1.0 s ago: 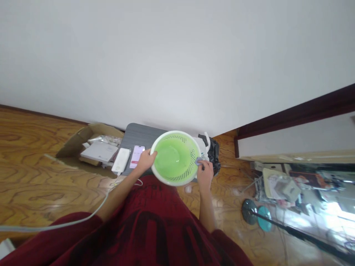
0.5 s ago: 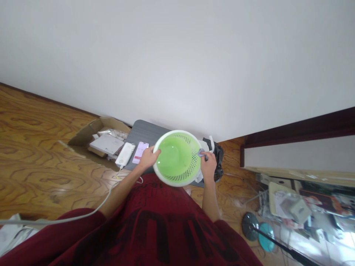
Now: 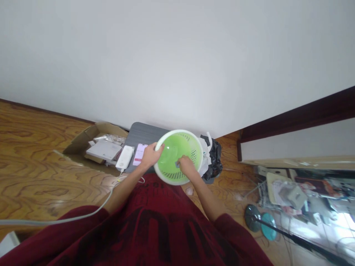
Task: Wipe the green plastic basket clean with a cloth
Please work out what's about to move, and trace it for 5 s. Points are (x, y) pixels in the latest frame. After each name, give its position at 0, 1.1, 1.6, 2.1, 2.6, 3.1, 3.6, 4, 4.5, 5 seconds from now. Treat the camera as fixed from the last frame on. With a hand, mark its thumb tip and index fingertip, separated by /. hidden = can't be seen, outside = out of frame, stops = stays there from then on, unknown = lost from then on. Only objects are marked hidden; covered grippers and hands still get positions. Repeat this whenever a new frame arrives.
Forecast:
small purple-grey cloth: (178, 164) hidden (173, 173) (161, 165) (191, 171) (196, 148) (160, 138) (171, 133) (199, 160) (199, 163)
left hand: (163, 145)/(162, 150) (158, 149)/(159, 153) (157, 150)/(158, 154) (156, 151)/(157, 154) (156, 151)/(155, 152) (157, 149)/(155, 141) (157, 149)/(156, 145) (157, 149)/(157, 147) (156, 149)/(154, 145) (156, 149)/(155, 141)

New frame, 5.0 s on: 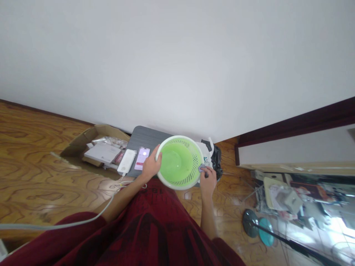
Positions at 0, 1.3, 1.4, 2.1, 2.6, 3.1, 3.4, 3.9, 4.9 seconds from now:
small purple-grey cloth: (201, 168) (202, 163) (201, 158) (200, 175) (195, 158) (167, 173) (170, 176) (164, 155) (184, 183)
right hand: (205, 172)/(201, 170) (205, 167)/(201, 163) (204, 161)/(201, 158) (203, 179)/(200, 175) (198, 160)/(194, 157) (166, 174)/(164, 174) (168, 175)/(167, 174) (157, 164)/(155, 165) (188, 187)/(183, 184)

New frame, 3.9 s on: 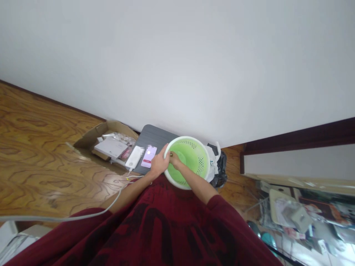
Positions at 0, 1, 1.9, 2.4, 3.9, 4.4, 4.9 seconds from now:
small purple-grey cloth: (170, 154) (189, 184) (205, 170) (206, 160) (206, 153) (206, 174) (204, 151)
left hand: (169, 153)/(166, 145) (169, 150)/(165, 143) (168, 162)/(155, 155) (168, 172)/(157, 158) (167, 169)/(164, 163) (166, 170)/(164, 164) (166, 169)/(164, 161)
right hand: (163, 162)/(161, 163) (192, 188)/(187, 185) (208, 172)/(204, 170) (209, 163)/(205, 161) (208, 156)/(203, 154) (208, 177)/(205, 176) (207, 154)/(202, 153)

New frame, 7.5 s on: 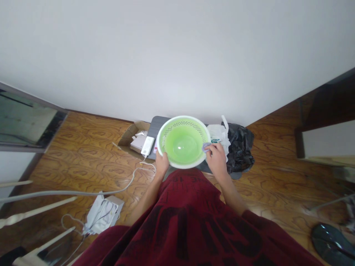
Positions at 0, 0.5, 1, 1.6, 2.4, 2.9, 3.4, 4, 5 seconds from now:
small purple-grey cloth: (206, 147) (204, 131) (206, 147) (203, 128) (206, 136) (206, 136) (206, 142) (205, 133) (193, 119)
right hand: (210, 150)/(204, 149) (208, 134)/(202, 133) (210, 150)/(204, 150) (208, 130)/(203, 130) (210, 138)/(204, 138) (210, 139)/(204, 138) (210, 146)/(204, 145) (209, 137)/(203, 136) (195, 119)/(190, 122)

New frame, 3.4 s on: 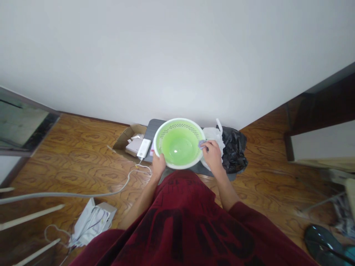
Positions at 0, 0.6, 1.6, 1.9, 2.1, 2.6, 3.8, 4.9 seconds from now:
small purple-grey cloth: (201, 144) (201, 135) (189, 122) (175, 120) (164, 125) (156, 133) (198, 153) (194, 156)
right hand: (205, 148)/(200, 147) (205, 139)/(199, 138) (191, 122)/(186, 125) (179, 120)/(175, 124) (168, 124)/(165, 129) (160, 130)/(158, 134) (202, 156)/(196, 157) (198, 159)/(192, 160)

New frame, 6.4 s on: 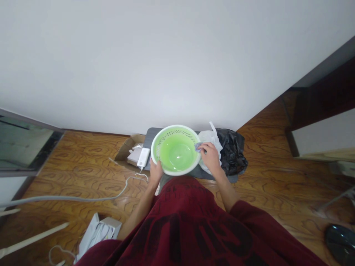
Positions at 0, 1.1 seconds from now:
small purple-grey cloth: (198, 147) (174, 147)
left hand: (158, 161)/(158, 155) (165, 135)/(165, 133)
right hand: (203, 150)/(197, 150) (174, 148)/(173, 148)

